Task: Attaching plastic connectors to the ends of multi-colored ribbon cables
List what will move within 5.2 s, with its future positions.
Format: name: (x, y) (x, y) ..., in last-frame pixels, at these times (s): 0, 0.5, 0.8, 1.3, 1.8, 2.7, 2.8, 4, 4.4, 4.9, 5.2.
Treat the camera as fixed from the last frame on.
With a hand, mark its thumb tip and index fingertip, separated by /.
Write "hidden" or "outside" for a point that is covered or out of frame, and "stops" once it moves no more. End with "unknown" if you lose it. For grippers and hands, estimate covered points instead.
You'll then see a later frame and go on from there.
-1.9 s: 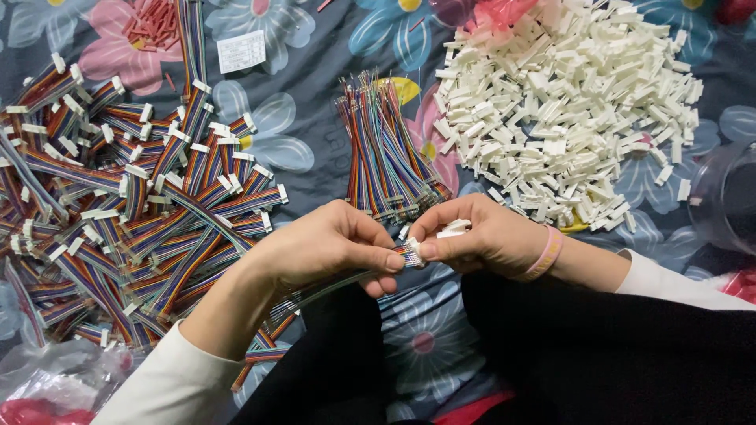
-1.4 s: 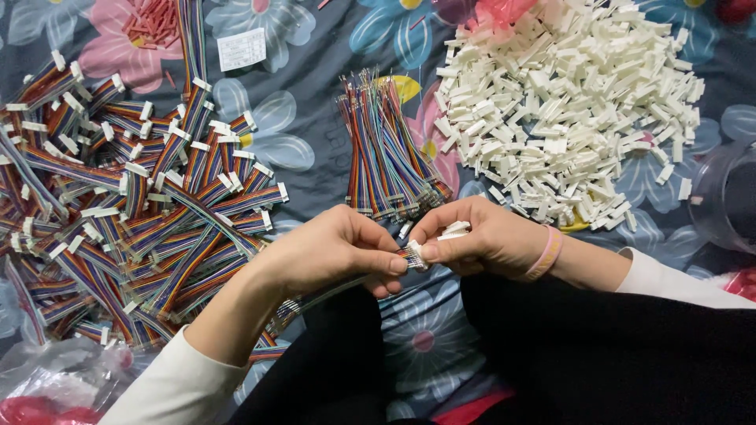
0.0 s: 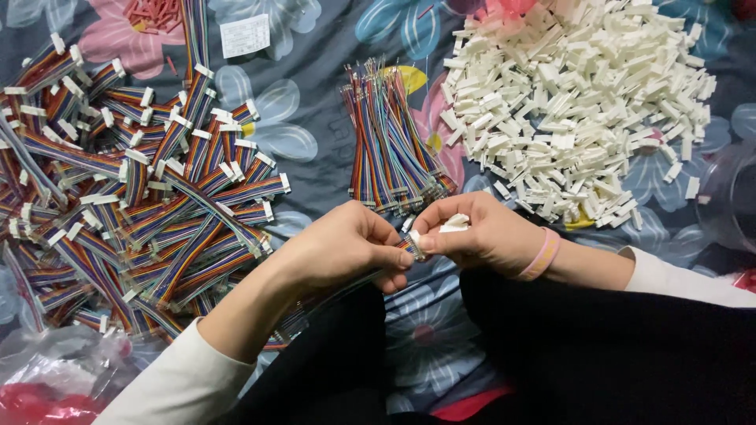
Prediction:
rainbow ribbon cable: (345, 284) (346, 281) (350, 272) (351, 269) (385, 237) hidden hidden hidden hidden hidden hidden
rainbow ribbon cable: hidden hidden hidden hidden hidden (354, 150) (359, 145) (381, 152) (366, 181) (408, 262) (406, 257)
white plastic connector: (417, 243) (417, 241) (417, 228) (418, 221) (420, 219) hidden hidden hidden hidden hidden hidden
handful of white plastic connectors: (456, 223) (457, 221) (460, 216) (459, 213) (460, 209) (456, 233) (453, 236) (459, 210) (456, 231) (469, 197) (480, 169)
left hand: (414, 266)/(408, 273) (417, 260)/(411, 270) (411, 246)/(414, 259) (414, 239)/(415, 257) (416, 225)/(409, 243) (364, 164)/(348, 181) (364, 156)/(349, 174) (428, 168)/(414, 198) (333, 111)/(349, 101) (450, 206)/(436, 229) (445, 201)/(435, 220)
right hand: (418, 247)/(418, 240) (420, 245)/(420, 236) (422, 235)/(419, 226) (418, 226)/(419, 215) (421, 224)/(424, 216) (422, 181)/(408, 210) (417, 187)/(400, 218) (414, 220)/(430, 231) (415, 253)/(425, 259) (427, 164)/(423, 182) (416, 168)/(409, 175)

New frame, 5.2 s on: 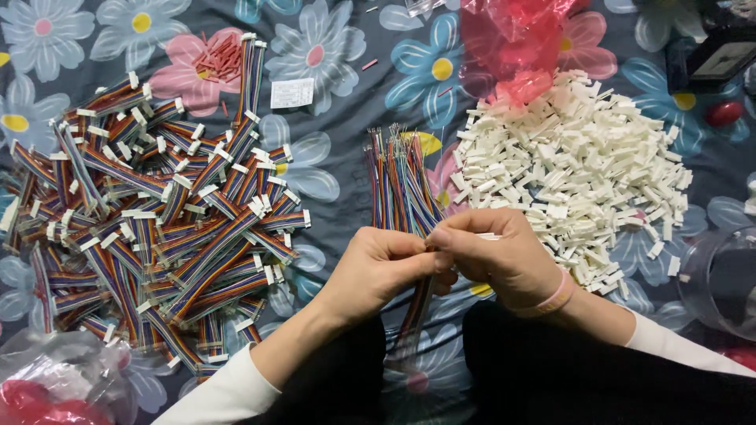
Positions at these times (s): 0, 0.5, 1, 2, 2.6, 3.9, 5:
rainbow ribbon cable: (419, 305) (411, 306) (400, 294) (367, 300) (363, 295) (349, 292) (348, 306)
white plastic connector: hidden hidden hidden (427, 258) (426, 261) (425, 268) (423, 278)
handful of white plastic connectors: (487, 237) hidden hidden (465, 249) (463, 256) (461, 259) (452, 264)
left hand: (457, 261)/(447, 276) (456, 264)/(454, 275) (441, 251)/(441, 252) (424, 280)/(423, 295) (427, 286)/(427, 295) (409, 286)/(406, 289) (412, 299)/(408, 300)
right hand: (434, 231)/(427, 235) (432, 230)/(424, 241) (449, 209)/(427, 229) (431, 259)/(428, 257) (430, 271)/(417, 269) (431, 274)/(417, 260) (427, 282)/(419, 275)

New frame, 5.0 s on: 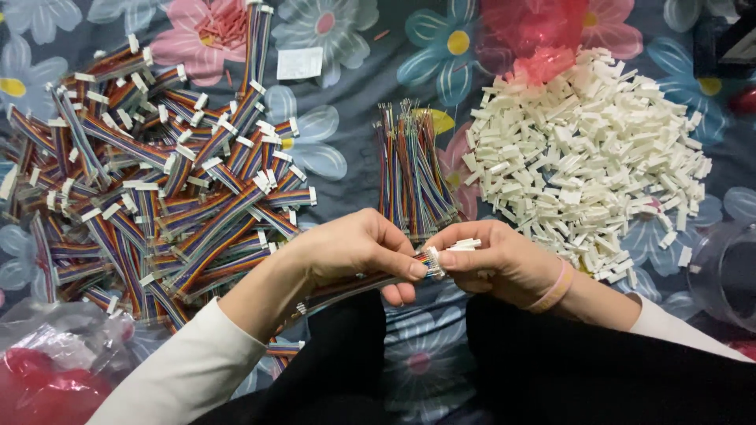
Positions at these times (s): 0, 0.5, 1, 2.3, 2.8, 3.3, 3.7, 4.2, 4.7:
rainbow ribbon cable: (357, 284) (358, 287) (353, 291) (360, 278) (363, 277) (391, 255) (398, 245) (392, 249) (372, 251)
white plastic connector: (433, 259) (432, 257) (432, 263) (432, 249) (435, 252) (439, 229) (440, 227) (441, 233) (426, 236)
handful of white plastic connectors: (464, 246) (464, 244) (464, 250) (467, 244) (465, 245) (475, 225) (476, 221) (477, 226) (471, 231)
left hand: (423, 280)/(417, 281) (422, 279)/(417, 280) (418, 282)/(416, 283) (423, 262)/(408, 279) (426, 264)/(412, 281) (430, 237)/(419, 252) (431, 240)/(429, 254) (425, 245)/(417, 258) (415, 239)/(412, 255)
right hand: (438, 263)/(429, 256) (440, 261)/(433, 253) (433, 270)/(426, 261) (432, 256)/(435, 254) (430, 258)/(435, 257) (438, 233)/(438, 222) (441, 229)/(439, 223) (444, 235)/(440, 229) (436, 236)/(433, 231)

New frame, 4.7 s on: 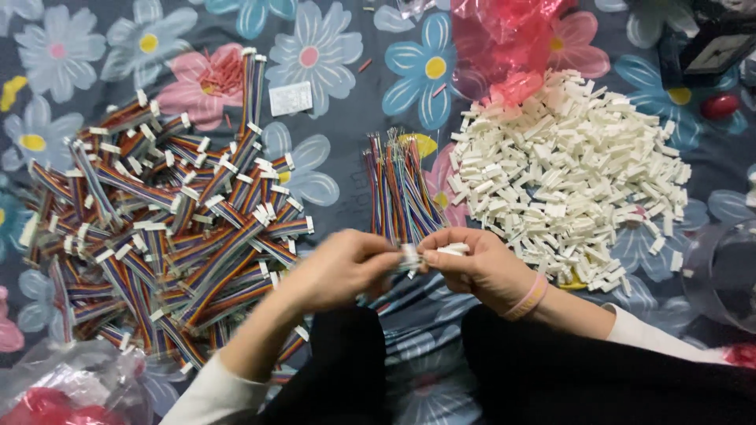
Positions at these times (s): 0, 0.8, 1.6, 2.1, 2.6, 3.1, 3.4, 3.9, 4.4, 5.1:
rainbow ribbon cable: hidden (387, 206) (396, 215) (388, 228) (412, 285) (417, 297) (414, 291) (405, 287) stops
handful of white plastic connectors: (454, 249) (455, 272) (452, 264) (456, 264) (465, 245) (477, 219) (478, 220) hidden hidden hidden
left hand: (399, 260)/(399, 275) (392, 243)/(379, 257) (413, 234)/(421, 233) (384, 200)/(395, 201) (442, 249)/(445, 247) (453, 252)/(452, 265) (447, 250)/(447, 256) (443, 242)/(447, 244) (434, 237)/(440, 239) (443, 242)/(449, 241)
right hand: (421, 256)/(419, 251) (433, 244)/(418, 250) (413, 276)/(431, 283) (413, 280)/(422, 286) (420, 200)/(416, 234) (420, 219)/(418, 233) (420, 218)/(414, 232) (434, 207)/(430, 224) (436, 200)/(447, 233) (430, 216)/(447, 235)

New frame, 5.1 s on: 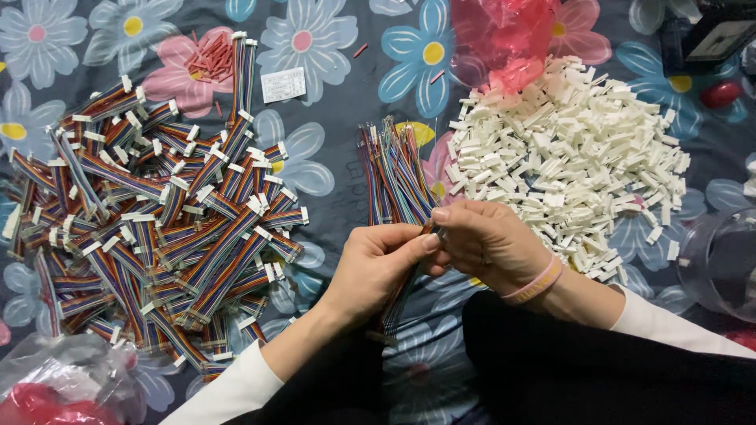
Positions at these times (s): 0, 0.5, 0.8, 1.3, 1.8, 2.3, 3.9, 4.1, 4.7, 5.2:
rainbow ribbon cable: (404, 289) (409, 279) (404, 264) (361, 240) (374, 246) (386, 250) (401, 238) (410, 211) (399, 239) (407, 291)
handful of white plastic connectors: hidden hidden (471, 232) (457, 247) (463, 251) (469, 259) hidden hidden (458, 272) (476, 230)
left hand: (445, 241)/(451, 239) (437, 242)/(440, 243) (419, 220)/(433, 225) (392, 197)/(400, 210) (378, 197)/(390, 204) (386, 221)/(390, 205) (400, 209)/(394, 209) (426, 238)/(405, 245) (395, 201)/(405, 201) (438, 253)/(440, 252)
right hand: (432, 214)/(450, 233) (423, 208)/(436, 231) (471, 193)/(438, 200) (437, 227)/(433, 225) (439, 235)/(435, 229) (442, 243)/(437, 234) unknown

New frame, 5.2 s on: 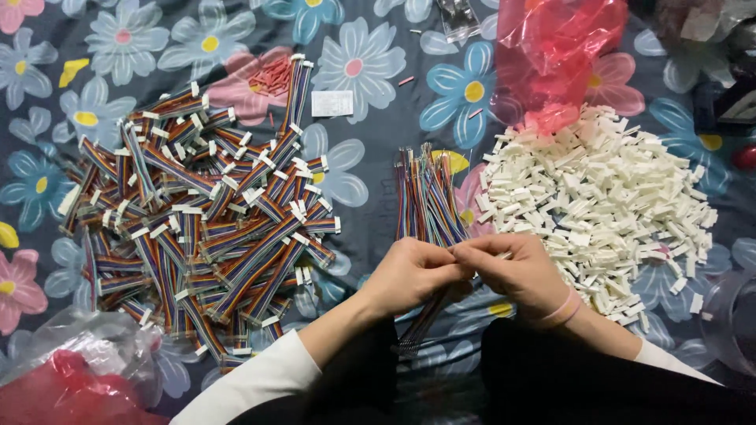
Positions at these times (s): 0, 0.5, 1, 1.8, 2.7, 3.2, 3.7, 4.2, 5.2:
rainbow ribbon cable: (429, 307) (432, 299) (434, 296) (431, 296) (436, 299) (418, 278) (405, 291) (416, 296) (391, 291)
handful of white plastic connectors: (502, 255) hidden hidden hidden hidden (493, 267) (485, 269) (488, 286) (489, 290)
left hand: (463, 273)/(464, 273) (474, 255)/(477, 258) (473, 256)/(477, 257) (470, 258)/(474, 257) (473, 260)/(478, 256) (444, 231)/(450, 230) (453, 287)/(458, 292) (458, 280)/(467, 285) (445, 294)/(449, 297)
right hand: (461, 248)/(452, 247) (475, 231)/(468, 241) (475, 227)/(472, 250) (474, 232)/(479, 255) (462, 229)/(456, 246) (481, 233)/(450, 231) (470, 263)/(458, 249) (460, 272)/(449, 271) (470, 282)/(458, 274)

